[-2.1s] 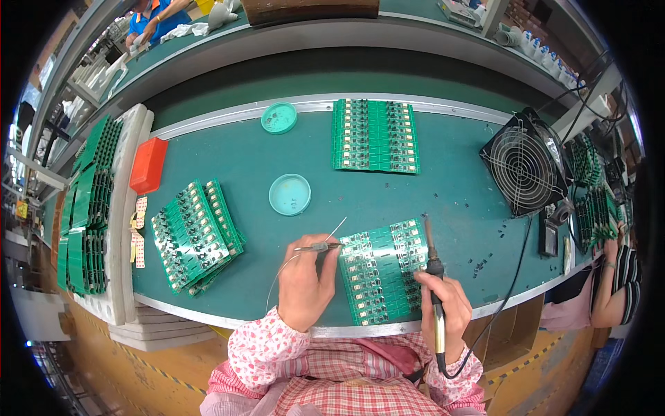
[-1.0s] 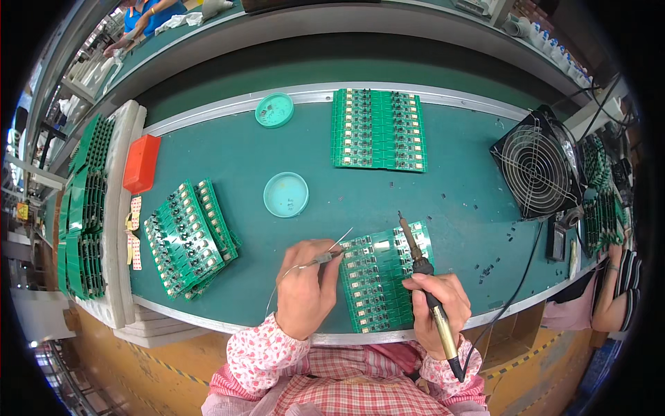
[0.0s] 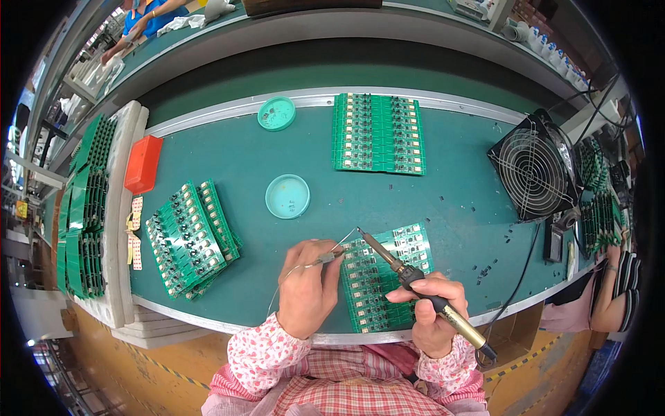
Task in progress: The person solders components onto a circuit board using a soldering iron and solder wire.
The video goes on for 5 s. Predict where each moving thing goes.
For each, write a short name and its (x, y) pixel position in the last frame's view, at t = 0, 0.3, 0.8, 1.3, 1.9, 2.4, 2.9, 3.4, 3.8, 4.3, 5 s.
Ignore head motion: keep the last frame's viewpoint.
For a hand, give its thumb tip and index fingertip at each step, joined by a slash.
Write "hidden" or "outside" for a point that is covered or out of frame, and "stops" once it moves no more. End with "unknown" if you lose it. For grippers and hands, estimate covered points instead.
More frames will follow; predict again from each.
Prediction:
soldering iron: (421, 286) (418, 285) (412, 284) (403, 295) (422, 298) (554, 312) (555, 293) (412, 291) (408, 292) (430, 286) (428, 272)
metal tweezers: (325, 258) (326, 259) (326, 258) (327, 259) (329, 257) (315, 251) (325, 250) (337, 256) (337, 259) (336, 258) (244, 318)
solder wire: (304, 266) (304, 267) (304, 266) (304, 267) (306, 265) (295, 255) (301, 257) (304, 268) (304, 270) (304, 269) hidden
left hand: (336, 261)/(335, 249) (336, 261)/(336, 249) (337, 261)/(336, 249) (337, 262)/(337, 250) (338, 260)/(338, 249) (329, 256)/(328, 249) (332, 256)/(332, 249) (342, 260)/(339, 248) (343, 261)/(341, 250) (341, 260)/(340, 251) (264, 319)/(240, 312)
right hand: (411, 304)/(414, 284) (407, 302)/(410, 285) (398, 286)/(399, 277) (383, 295)/(385, 284) (406, 296)/(411, 290) (554, 309)/(554, 299) (553, 279)/(549, 273) (396, 285)/(399, 283) (391, 284)/(393, 281) (421, 281)/(420, 276) (401, 291)/(418, 259)

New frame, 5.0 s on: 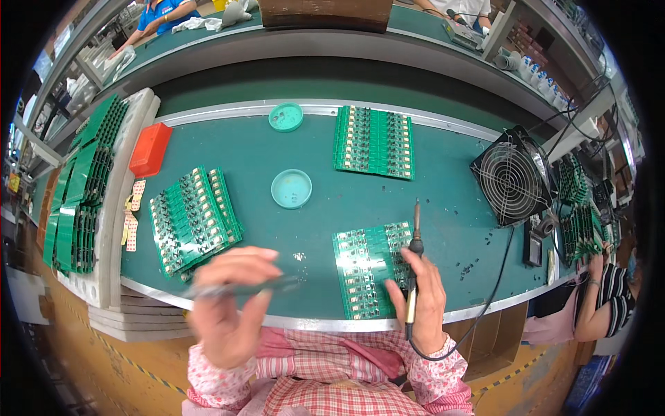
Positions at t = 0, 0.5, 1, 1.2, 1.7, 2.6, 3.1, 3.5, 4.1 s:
soldering iron: (415, 265) (429, 270) (416, 272) (415, 270) (417, 270) (415, 274) (415, 275) (423, 284) (406, 286)
metal tweezers: (247, 288) (238, 263) (232, 245) (251, 247) (254, 243) (307, 247) (321, 250) stops
solder wire: hidden hidden hidden (228, 265) (231, 249) (284, 257) (297, 256) stops
right hand: (390, 285)/(406, 252) (408, 275)/(424, 252) (394, 285)/(408, 258) (394, 286)/(408, 258) (394, 288)/(408, 261) (393, 289)/(408, 262) (394, 289)/(408, 263) (401, 290)/(414, 271) (396, 294)/(401, 277)

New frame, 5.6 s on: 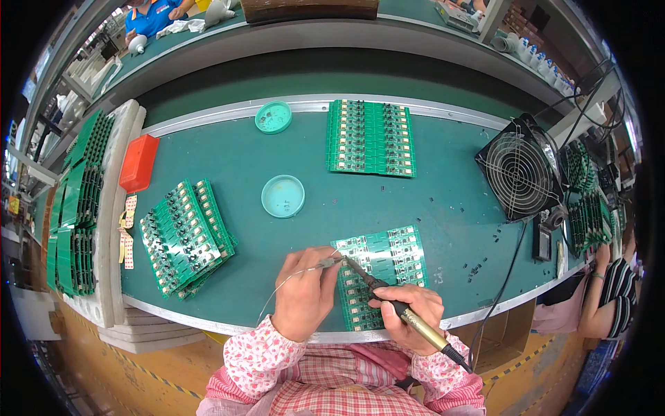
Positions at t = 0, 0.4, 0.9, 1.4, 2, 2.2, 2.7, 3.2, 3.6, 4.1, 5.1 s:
soldering iron: (395, 302) (394, 303) (416, 299) (408, 294) (402, 292) (402, 284) stops
metal tweezers: (325, 263) (325, 263) (324, 262) (323, 283) (317, 315) (313, 315) (260, 285) (261, 291) (264, 293) (267, 294) (317, 266)
solder wire: (297, 272) (298, 272) (298, 271) (294, 289) (288, 318) (289, 320) (246, 291) (251, 295) (251, 297) (252, 300) (289, 271)
left hand: (333, 266)/(334, 253) (334, 267)/(334, 253) (332, 265)/(332, 255) (331, 283)/(334, 271) (326, 321)/(329, 310) (325, 319)/(325, 309) (277, 287)/(276, 278) (281, 290)/(278, 280) (280, 291)/(279, 282) (281, 291)/(281, 283) (329, 271)/(331, 261)
right hand: (379, 301)/(382, 290) (375, 303)/(380, 291) (398, 296)/(403, 286) (386, 295)/(391, 284) (380, 300)/(386, 288) (378, 297)/(390, 274) stops

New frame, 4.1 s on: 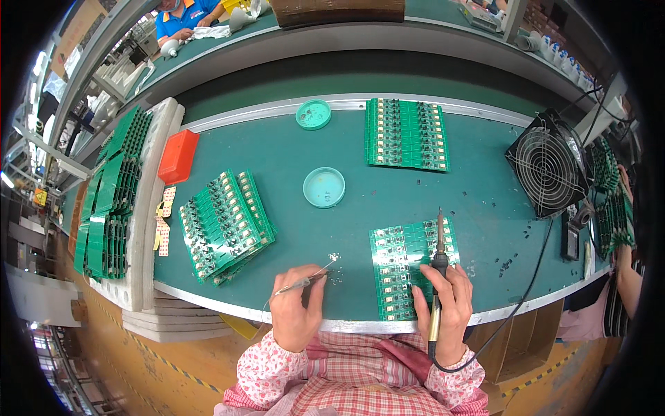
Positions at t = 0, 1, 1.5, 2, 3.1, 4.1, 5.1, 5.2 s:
soldering iron: (439, 279) (437, 276) (437, 278) (451, 285) (452, 293) (429, 298) (445, 293) (440, 283)
metal tweezers: (303, 283) (355, 256) (357, 256) (358, 258) (359, 258) (363, 259) (362, 256) (363, 254)
solder wire: (288, 288) (327, 259) (330, 260) stops
left hand: (317, 280)/(318, 272) (366, 261)/(368, 252) (367, 260)/(372, 251) stops
right hand: (417, 291)/(425, 268) (415, 291)/(425, 264) (415, 292)/(425, 266) (429, 291)/(441, 275) (440, 296)/(445, 285) (412, 290)/(417, 287) (426, 288)/(432, 279) (418, 291)/(428, 268)

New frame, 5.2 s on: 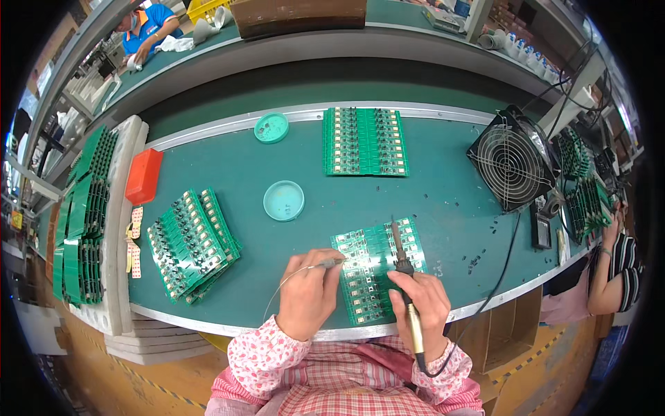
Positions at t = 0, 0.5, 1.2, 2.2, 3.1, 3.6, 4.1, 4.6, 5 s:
soldering iron: (407, 286) (397, 281) (415, 284) (418, 287) (417, 288) (409, 279) (409, 278) (419, 298) (413, 303)
metal tweezers: (327, 263) (335, 306) (271, 277) (266, 255) (267, 257) (311, 264) (319, 267) stops
solder wire: (298, 270) (300, 304) (257, 281) (253, 263) (254, 265) (285, 274) (293, 274) stops
left hand: (336, 268)/(339, 259) (340, 306)/(344, 293) (290, 278)/(286, 266) (284, 257)/(279, 252) (283, 256)/(281, 253) (325, 268)/(326, 261) (331, 270)/(333, 262) stops
right hand: (387, 295)/(394, 272) (372, 303)/(373, 279) (392, 295)/(394, 284) (395, 297)/(396, 288) (394, 298)/(396, 288) (393, 291)/(393, 272) (389, 294)/(392, 273) (399, 302)/(404, 290) (405, 306)/(404, 297)

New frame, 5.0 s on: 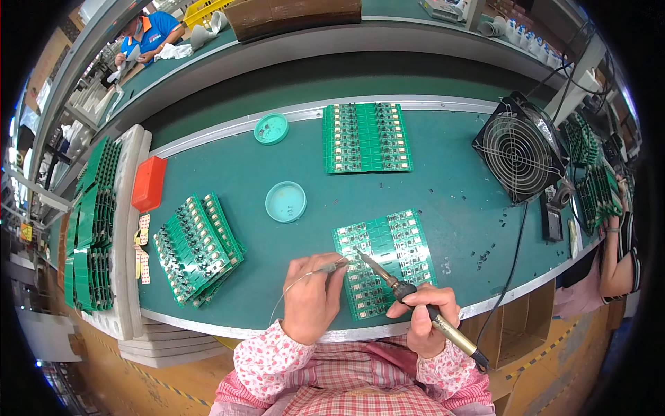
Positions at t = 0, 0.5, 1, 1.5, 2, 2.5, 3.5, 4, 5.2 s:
soldering iron: (419, 303) (416, 302) (410, 298) (403, 307) (421, 303) (413, 296) (435, 302) (443, 298) hidden
metal tweezers: (328, 267) (329, 267) (330, 268) (331, 268) (331, 268) (332, 265) (330, 265) (244, 261) hidden
left hand: (340, 270)/(341, 262) (340, 270)/(340, 261) (341, 270)/(341, 263) (342, 270)/(342, 261) (343, 269)/(342, 261) (342, 268)/(342, 261) (343, 268)/(341, 261) (271, 266)/(274, 259) unknown
right hand: (410, 306)/(409, 296) (406, 306)/(404, 298) (398, 293)/(396, 289) (387, 299)/(388, 295) (409, 299)/(407, 294) (400, 290)/(397, 286) (428, 299)/(425, 290) (435, 286)/(430, 274) (485, 272)/(484, 257)

